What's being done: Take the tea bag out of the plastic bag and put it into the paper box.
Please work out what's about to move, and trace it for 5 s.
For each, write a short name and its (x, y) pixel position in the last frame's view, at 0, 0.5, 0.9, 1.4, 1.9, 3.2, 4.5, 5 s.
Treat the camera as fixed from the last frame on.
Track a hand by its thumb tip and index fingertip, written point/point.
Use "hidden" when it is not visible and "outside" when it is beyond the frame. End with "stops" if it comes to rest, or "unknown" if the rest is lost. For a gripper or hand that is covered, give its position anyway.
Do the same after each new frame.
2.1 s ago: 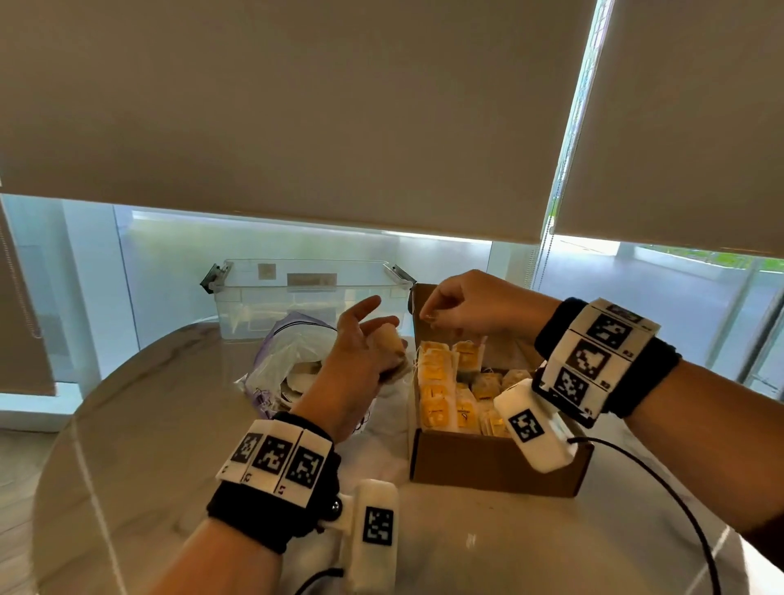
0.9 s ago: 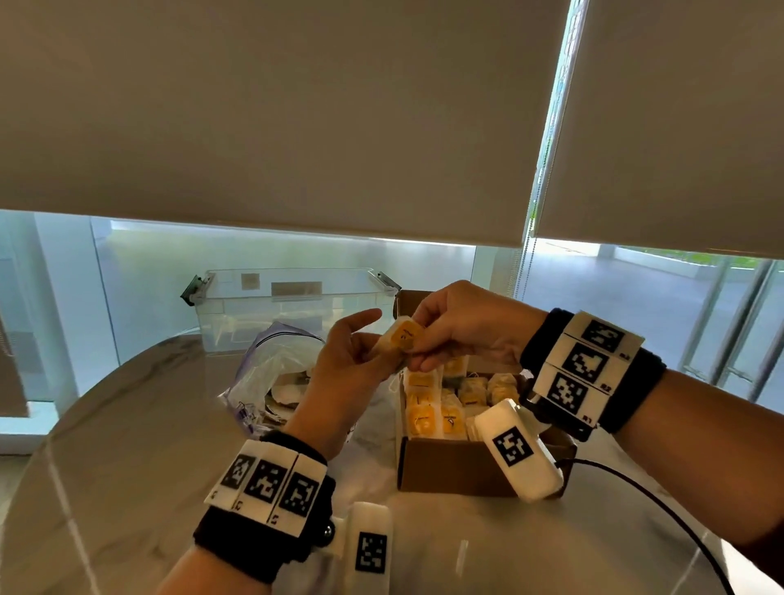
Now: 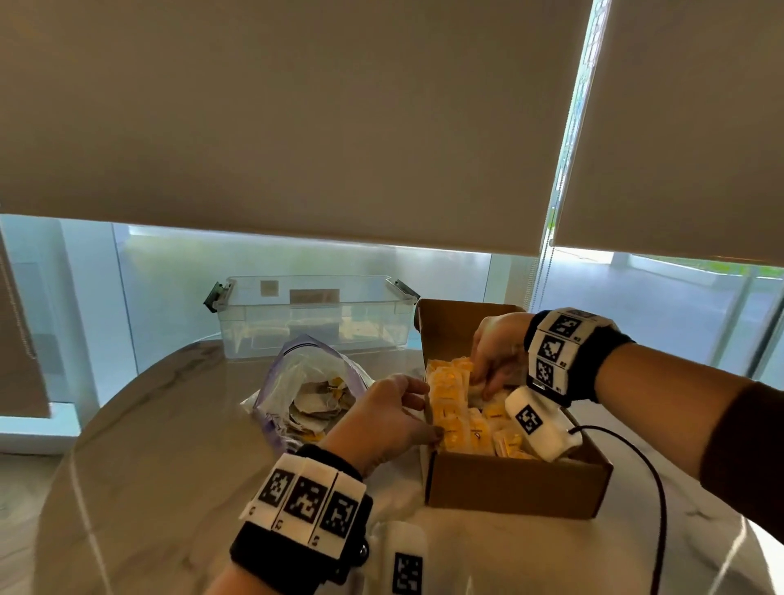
yellow-tagged tea bag: hidden hidden hidden hidden hidden (360, 323) (455, 329) (489, 367)
yellow-tagged tea bag: hidden hidden hidden hidden (307, 415) (342, 343) (401, 349) (417, 417)
left hand: (447, 430)/(431, 387) (348, 339)/(366, 318) (273, 383)/(295, 379) (227, 324)/(299, 355) (230, 325)/(299, 349) (308, 288)/(345, 273) (406, 347)/(417, 338) (430, 367)/(432, 392)
right hand: (473, 382)/(474, 382) (464, 339)/(475, 333) (318, 379)/(314, 377) (294, 428)/(303, 420) (300, 409)/(305, 400) (365, 333)/(361, 331) (462, 323)/(459, 314) (495, 355)/(492, 355)

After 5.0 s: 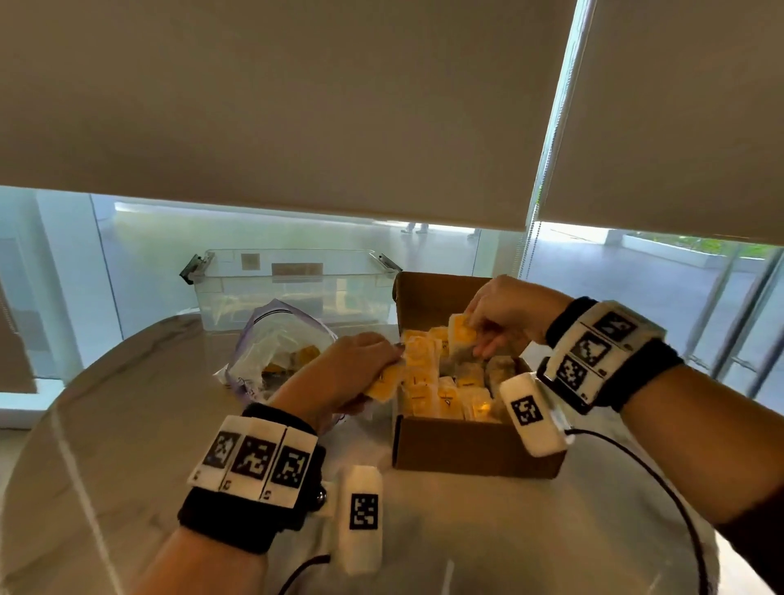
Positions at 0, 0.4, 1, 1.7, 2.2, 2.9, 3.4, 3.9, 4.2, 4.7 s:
yellow-tagged tea bag: (462, 335) (448, 354) (446, 351) hidden hidden (440, 357) stops
yellow-tagged tea bag: hidden hidden hidden (378, 337) (398, 325) (509, 318) (517, 338) (486, 377) (481, 394) (495, 318)
yellow-tagged tea bag: (386, 382) (385, 406) (383, 390) (364, 325) (365, 325) hidden hidden hidden hidden hidden
left hand: (400, 333)/(402, 357) (401, 362)/(402, 364) (405, 348)/(398, 355) (377, 308)/(386, 301) (354, 287)/(378, 300) (422, 305)/(445, 303) (465, 356)/(441, 348) (441, 347)/(435, 345) (430, 349)/(423, 347) (426, 358)/(419, 355)
right hand: (469, 323)/(467, 324) (453, 351)/(458, 353) (458, 344)/(448, 346) (390, 324)/(395, 327) (397, 330)/(389, 323) (500, 314)/(495, 287) (508, 330)/(507, 328) (480, 376)/(475, 365) (475, 395)/(467, 385) (485, 318)/(483, 310)

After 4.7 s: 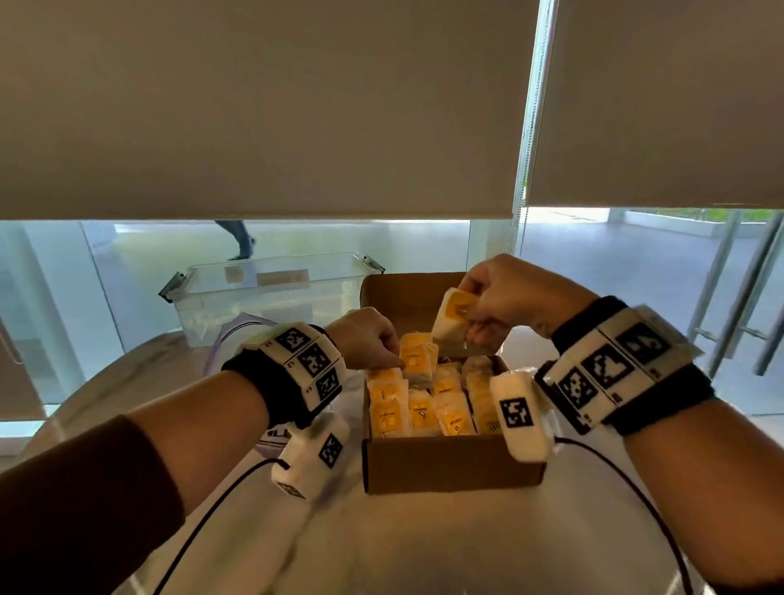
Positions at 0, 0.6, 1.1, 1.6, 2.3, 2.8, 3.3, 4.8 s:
yellow-tagged tea bag: (454, 315) (407, 365) (407, 364) (411, 369) (411, 369) hidden hidden hidden
left hand: (404, 359)/(397, 356) (400, 347)/(392, 351) (408, 369)/(394, 350) (399, 337)/(382, 321) (388, 331)/(374, 324) (383, 392)/(372, 391) (380, 389)/(373, 379) (356, 320)/(371, 310)
right hand: (455, 315)/(451, 306) (421, 375)/(422, 371) (429, 357)/(420, 350) (438, 356)/(421, 351) (439, 400)/(431, 367) (421, 402)/(422, 384) (406, 377)/(403, 371) (355, 335)/(357, 318)

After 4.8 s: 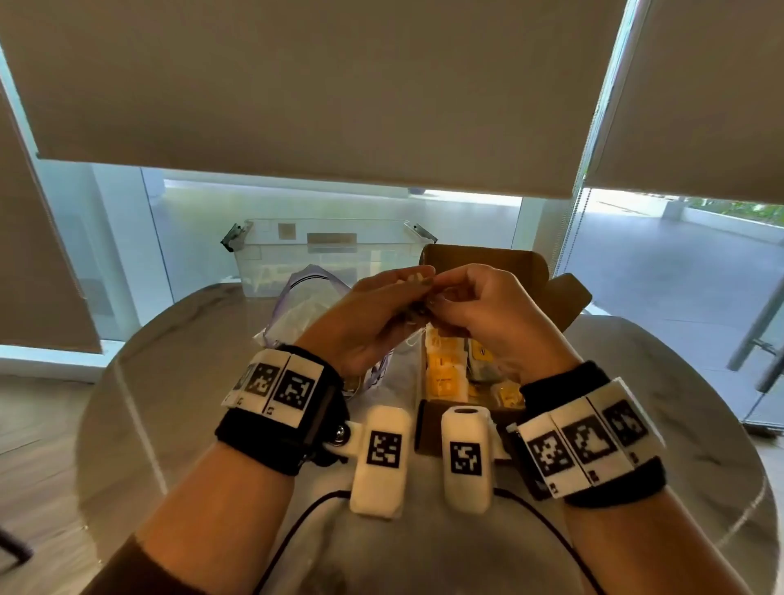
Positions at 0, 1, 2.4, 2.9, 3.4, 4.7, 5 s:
yellow-tagged tea bag: (419, 307) (492, 274) (489, 357) (489, 367) (494, 372) (483, 361) (483, 361)
left hand: (425, 281)/(439, 274) (430, 310)/(424, 313) (432, 354)/(427, 343) (436, 354)/(430, 343) (435, 352)/(429, 341) (396, 251)/(430, 264) (387, 253)/(442, 266)
right hand: (423, 297)/(425, 280) (501, 273)/(496, 261) (508, 338)/(513, 336) (511, 334)/(490, 332) (493, 363)/(513, 359) (426, 291)/(423, 282) (398, 315)/(391, 274)

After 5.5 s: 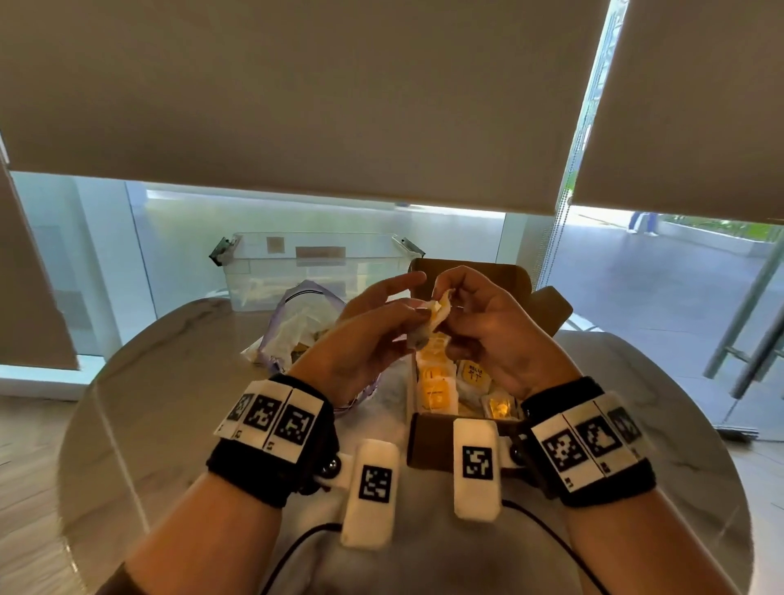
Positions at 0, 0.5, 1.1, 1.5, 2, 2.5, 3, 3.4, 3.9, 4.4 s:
yellow-tagged tea bag: (432, 317) (431, 296) (473, 388) (471, 366) (469, 382) stops
small bunch of tea bags: hidden hidden hidden hidden hidden hidden hidden (312, 364) (333, 322) (409, 291)
left hand: (422, 311)/(429, 277) (422, 299)/(411, 271) (418, 373)/(407, 345) (417, 373)/(415, 356) (344, 294)/(357, 269) (276, 351)/(315, 323) (299, 347)/(310, 326) (282, 350)/(305, 323) (306, 322)/(335, 277) (400, 250)/(424, 242)
right hand: (433, 317)/(427, 296) (434, 310)/(428, 300) (475, 389)/(475, 385) (463, 388)/(473, 375) (496, 348)/(487, 325) (321, 367)/(310, 351) (315, 384)/(305, 364) (309, 380)/(318, 368) (333, 318)/(325, 311) (415, 292)/(406, 251)

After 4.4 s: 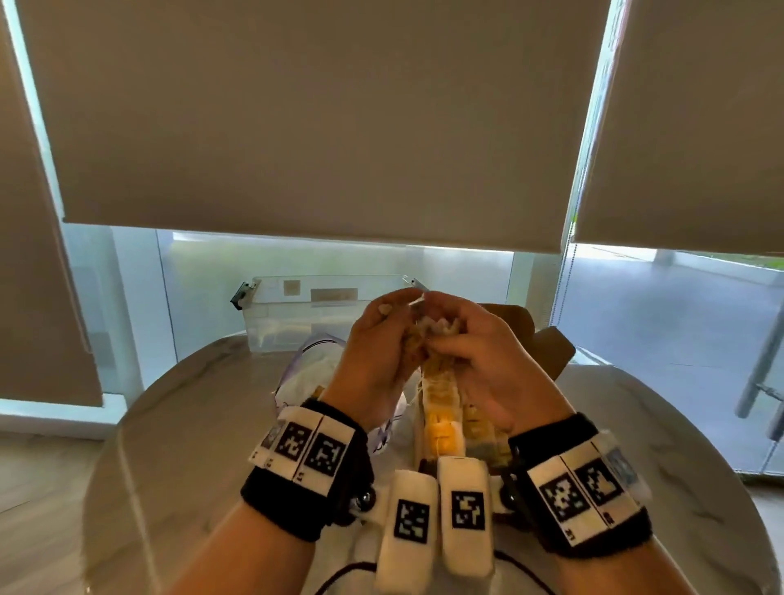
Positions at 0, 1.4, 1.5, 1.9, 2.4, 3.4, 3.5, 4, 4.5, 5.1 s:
yellow-tagged tea bag: (439, 330) (450, 333) (440, 326) (447, 324) (435, 336) (475, 428) stops
yellow-tagged tea bag: hidden hidden hidden hidden hidden hidden hidden (418, 349) (433, 349) (438, 347)
small bunch of tea bags: (416, 336) (407, 375) (393, 378) (392, 362) (391, 341) hidden hidden (410, 365) (408, 365) (400, 356)
left hand: (407, 298)/(429, 291) (403, 351)/(428, 355) (414, 338)/(432, 357) (423, 317)/(429, 342) (422, 330)/(423, 335) (440, 383)/(431, 400) (428, 344)/(431, 366) (413, 351)/(438, 344) (419, 339)/(426, 349) (438, 361)/(432, 358)
right hand: (422, 337)/(413, 298) (435, 338)/(460, 312) (438, 335)/(446, 323) (433, 336)/(462, 293) (454, 315)/(436, 322) (465, 424)/(471, 409) (464, 423)/(472, 416) (418, 339)/(419, 333) (417, 352)/(425, 338) (435, 343)/(435, 332)

